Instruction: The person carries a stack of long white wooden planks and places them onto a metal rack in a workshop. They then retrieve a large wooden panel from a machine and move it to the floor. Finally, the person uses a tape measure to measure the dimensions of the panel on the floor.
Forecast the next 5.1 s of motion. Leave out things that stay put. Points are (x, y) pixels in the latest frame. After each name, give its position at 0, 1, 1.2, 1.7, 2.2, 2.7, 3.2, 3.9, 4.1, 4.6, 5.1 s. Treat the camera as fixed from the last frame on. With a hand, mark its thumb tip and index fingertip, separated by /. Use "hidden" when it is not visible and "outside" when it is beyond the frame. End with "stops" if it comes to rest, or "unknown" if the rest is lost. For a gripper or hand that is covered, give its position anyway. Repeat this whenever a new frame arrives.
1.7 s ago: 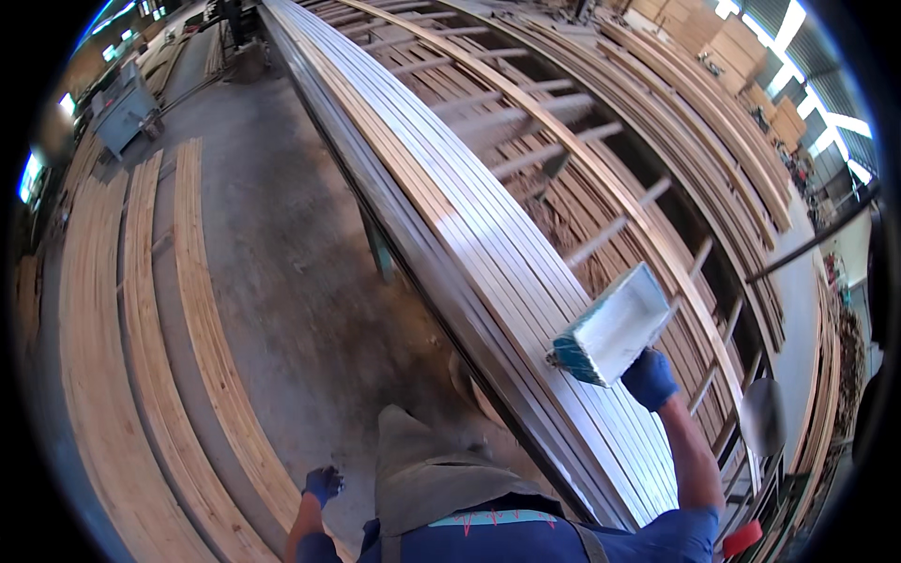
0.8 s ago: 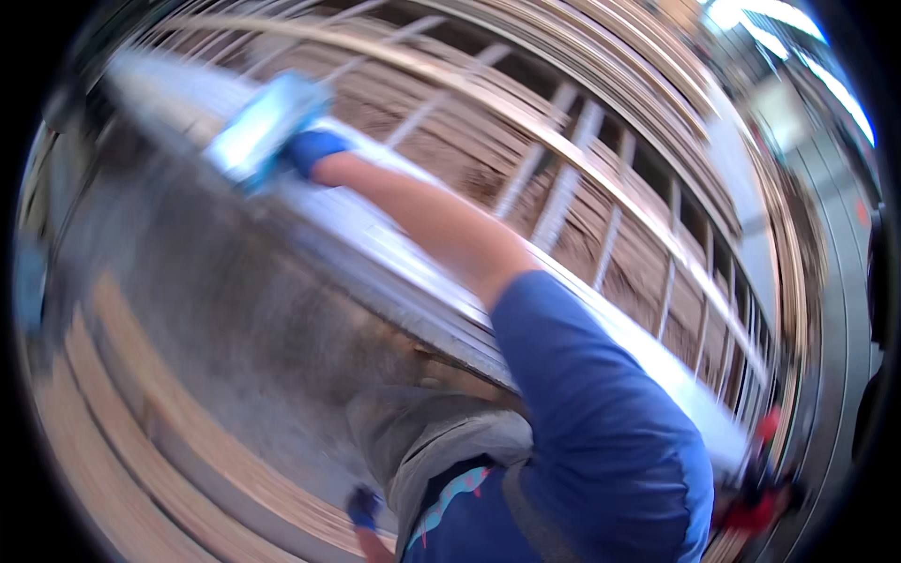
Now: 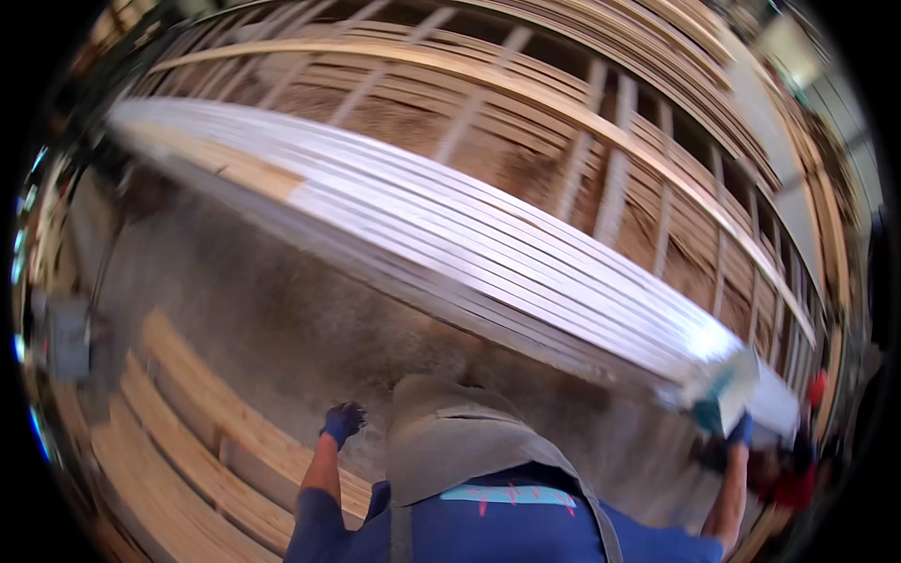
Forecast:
teal glue applicator box: (722, 391) (181, 125) (146, 115) (120, 107) (107, 106) (102, 108) (83, 142) (100, 164) stops
left hand: (350, 404)/(356, 406) (224, 374)/(228, 375) (176, 319)/(182, 319) (163, 324)/(169, 325) (109, 234)/(113, 236) (110, 270)/(114, 270) (91, 240)/(93, 239) (95, 269)/(97, 270) (88, 270)/(92, 270) (89, 254)/(92, 255) (90, 128)/(93, 130)
right hand: (715, 389)/(719, 383) (215, 139)/(224, 132) (165, 125)/(172, 122) (128, 114)/(133, 112) (113, 112)/(117, 110) (110, 114)/(116, 110) (93, 147)/(96, 145) (108, 170)/(113, 169) (110, 175)/(115, 173) (104, 174)/(107, 174) (92, 137)/(96, 139)

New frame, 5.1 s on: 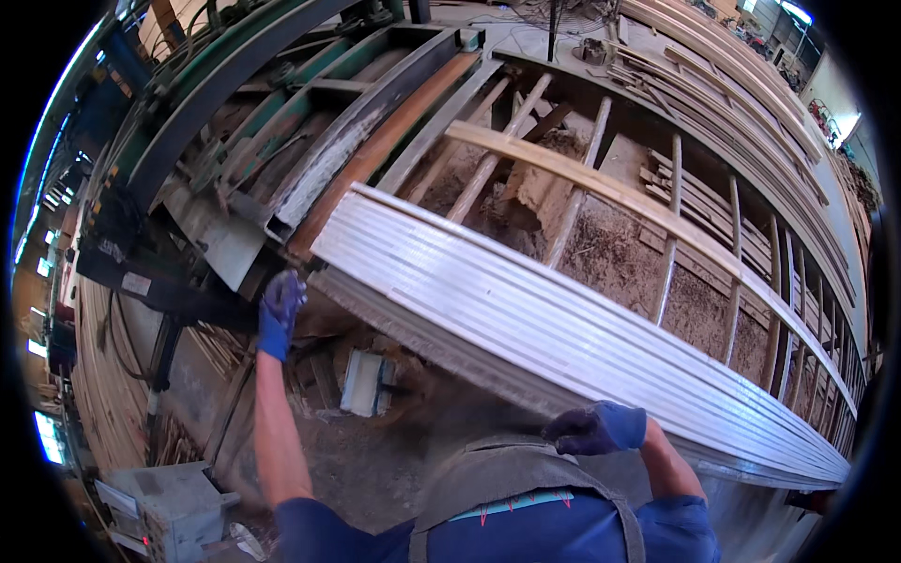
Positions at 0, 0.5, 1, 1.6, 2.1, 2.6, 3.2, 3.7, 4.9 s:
bundle of three glue-edged planks: (605, 318) (561, 305) (650, 317) (593, 277) (691, 298) (677, 273) (631, 228) (636, 224) (666, 178)
left hand: (288, 279)/(298, 282) (361, 179)/(354, 192) (386, 143)/(388, 159) (407, 141)/(413, 145) (386, 155)/(395, 162) (382, 164)/(384, 162) (426, 156)/(428, 154) (422, 187)/(414, 179) (312, 212)/(323, 220)
right hand: (558, 446)/(548, 435) (589, 403)/(577, 392) (585, 389)/(574, 375) (617, 308)/(611, 319) (618, 289)/(609, 304) (630, 267)/(624, 272) (647, 272)/(646, 273) (634, 295)/(629, 300) (680, 206)/(669, 206)

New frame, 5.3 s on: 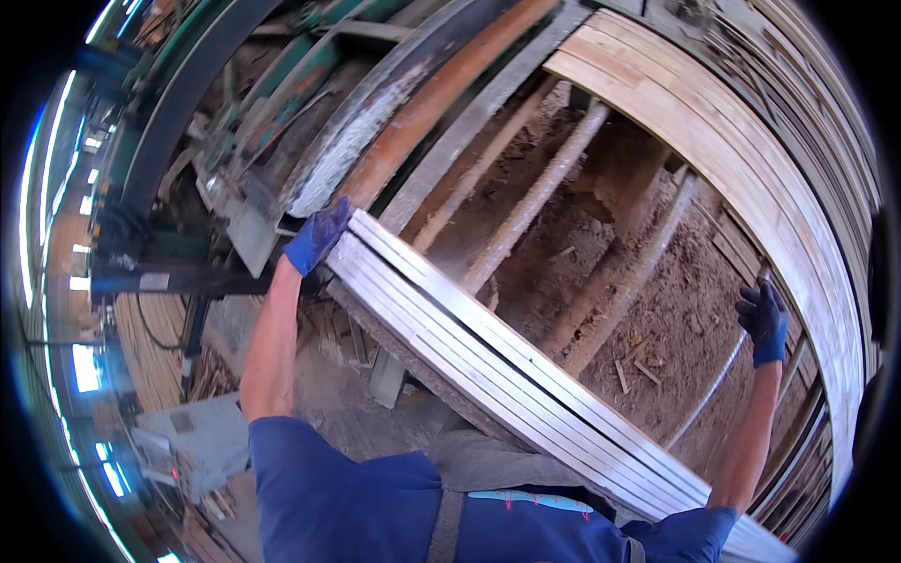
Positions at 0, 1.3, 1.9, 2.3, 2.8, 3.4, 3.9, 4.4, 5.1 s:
bundle of four glue-edged planks: (563, 397) (665, 370) (683, 302) (700, 280) (691, 312) (675, 314) (700, 319) (686, 342) (686, 342)
long glue-edged wooden plank: (546, 429) (546, 429) (546, 429) (546, 429) (546, 429) (546, 429) (546, 429) (591, 442) (613, 388)
left hand: (340, 201)/(354, 218) (417, 161)/(434, 153) (492, 91)/(498, 102) (499, 60)/(512, 75) (483, 155)/(482, 135) (460, 229)/(460, 180) (435, 177)/(426, 157) (379, 222)/(378, 207) (432, 219)/(431, 199)
right hand: (766, 282)/(758, 276) (668, 415)/(661, 413) (716, 376)/(709, 368) (739, 358)/(734, 346) (702, 413)/(691, 403) (646, 425)/(660, 423) (673, 416)/(683, 408) (602, 498)/(607, 490) (651, 458)/(636, 448)

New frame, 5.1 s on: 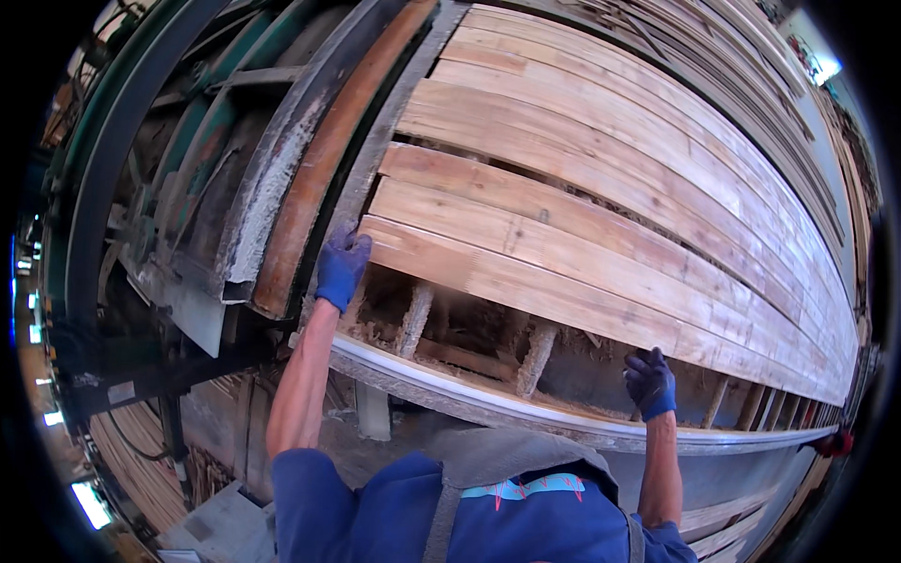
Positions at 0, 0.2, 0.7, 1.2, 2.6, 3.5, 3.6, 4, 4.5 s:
bundle of four glue-edged planks: (633, 253) (633, 253) (633, 253) (618, 235) (561, 234) hidden hidden hidden hidden
long glue-edged wooden plank: (591, 307) (584, 309) (574, 333) (556, 339) (556, 339) hidden hidden hidden hidden
thin long wooden strip: (577, 415) (577, 415) (577, 415) (577, 415) (577, 415) (710, 417) (715, 412) (697, 402) (691, 442)
left hand: (367, 237)/(357, 221) (370, 256)/(349, 230) (372, 283)/(352, 250) (417, 175)/(388, 163) (228, 316)/(228, 309) (235, 313)/(239, 313) (228, 309)/(233, 310) (249, 297)/(248, 298) (237, 356)/(236, 345)
right hand: (657, 351)/(639, 352) (658, 353)/(645, 354) (611, 388)/(625, 383) (613, 386)/(622, 383) (612, 401)/(616, 391) (722, 393)/(714, 387) (733, 396)/(721, 388) (687, 387)/(668, 396) (686, 483)/(685, 471)

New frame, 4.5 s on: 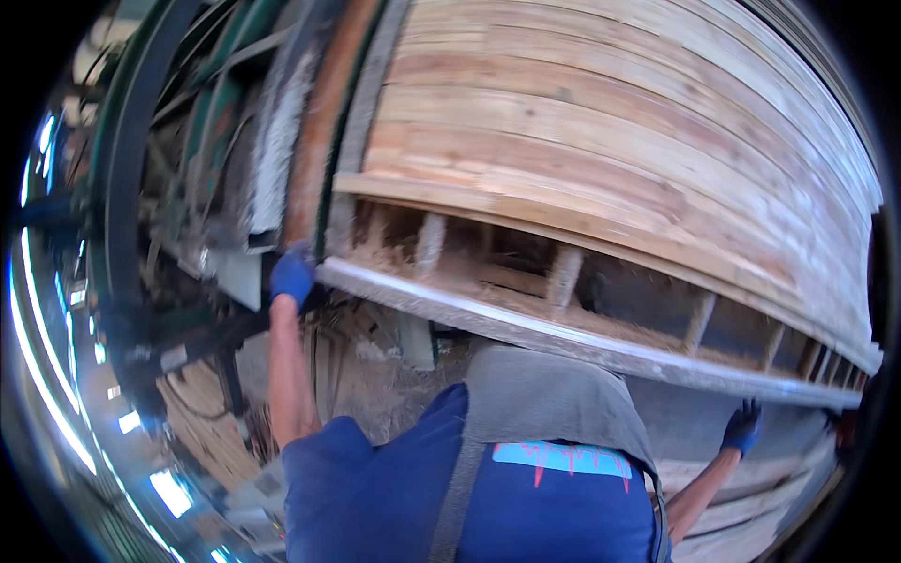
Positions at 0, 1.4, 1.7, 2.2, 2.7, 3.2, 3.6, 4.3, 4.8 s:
thin long wooden strip: (591, 341) (707, 303) (721, 318) (643, 278) (691, 283) (709, 331) (688, 309) (656, 272) (704, 284)
left hand: (307, 255)/(306, 246) (304, 229)/(313, 218) (320, 234)/(325, 221) (339, 208)/(333, 195) (321, 161)/(325, 161) (318, 221)/(312, 210) (348, 223)/(337, 208) (481, 252)/(443, 224) (400, 327)/(391, 313)
right hand: (759, 409)/(758, 397) (727, 320)/(718, 322) (739, 335)/(730, 336) (754, 325)/(746, 317) (759, 336)/(746, 333) (728, 346)/(725, 348) (722, 332)/(726, 337) (740, 330)/(737, 337) (582, 295)/(599, 288)

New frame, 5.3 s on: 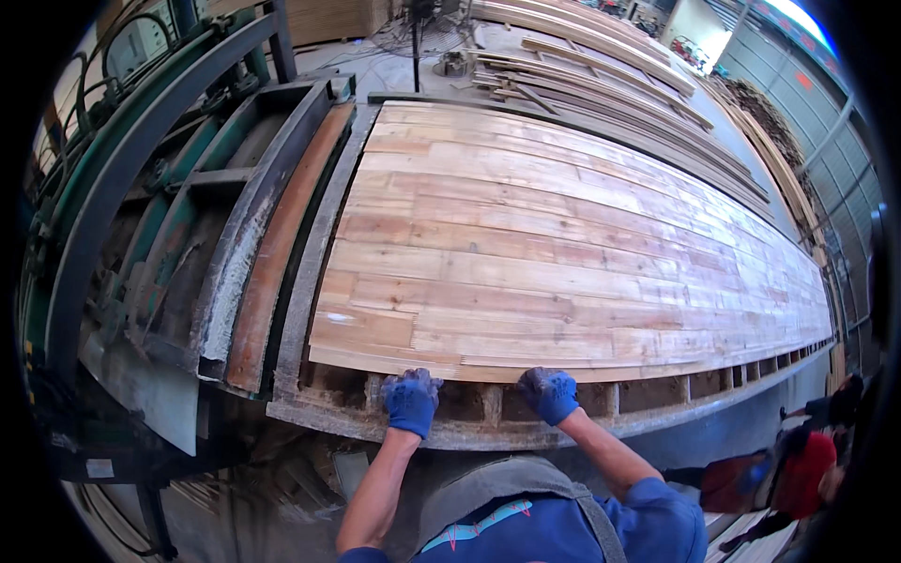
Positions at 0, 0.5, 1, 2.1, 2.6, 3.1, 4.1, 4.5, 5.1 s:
tape measure with yellow blade: hidden hidden hidden (484, 449) (597, 449) (662, 473) (612, 270) (608, 276) (616, 396)
left hand: (434, 380)/(424, 380) (409, 412)/(397, 399) (385, 553)/(379, 552) (475, 463)/(466, 448) (593, 439)/(584, 448) (497, 310)/(523, 335) (565, 377)/(567, 379) (566, 372)/(567, 374) (550, 372)/(556, 376)
right hand: (519, 382)/(526, 381) (441, 346)/(442, 336) (194, 312)/(196, 304) (493, 466)/(479, 437) (598, 461)/(598, 431) (656, 473)/(656, 463) (609, 280)/(609, 276) (605, 285)/(605, 278) (615, 388)/(613, 387)

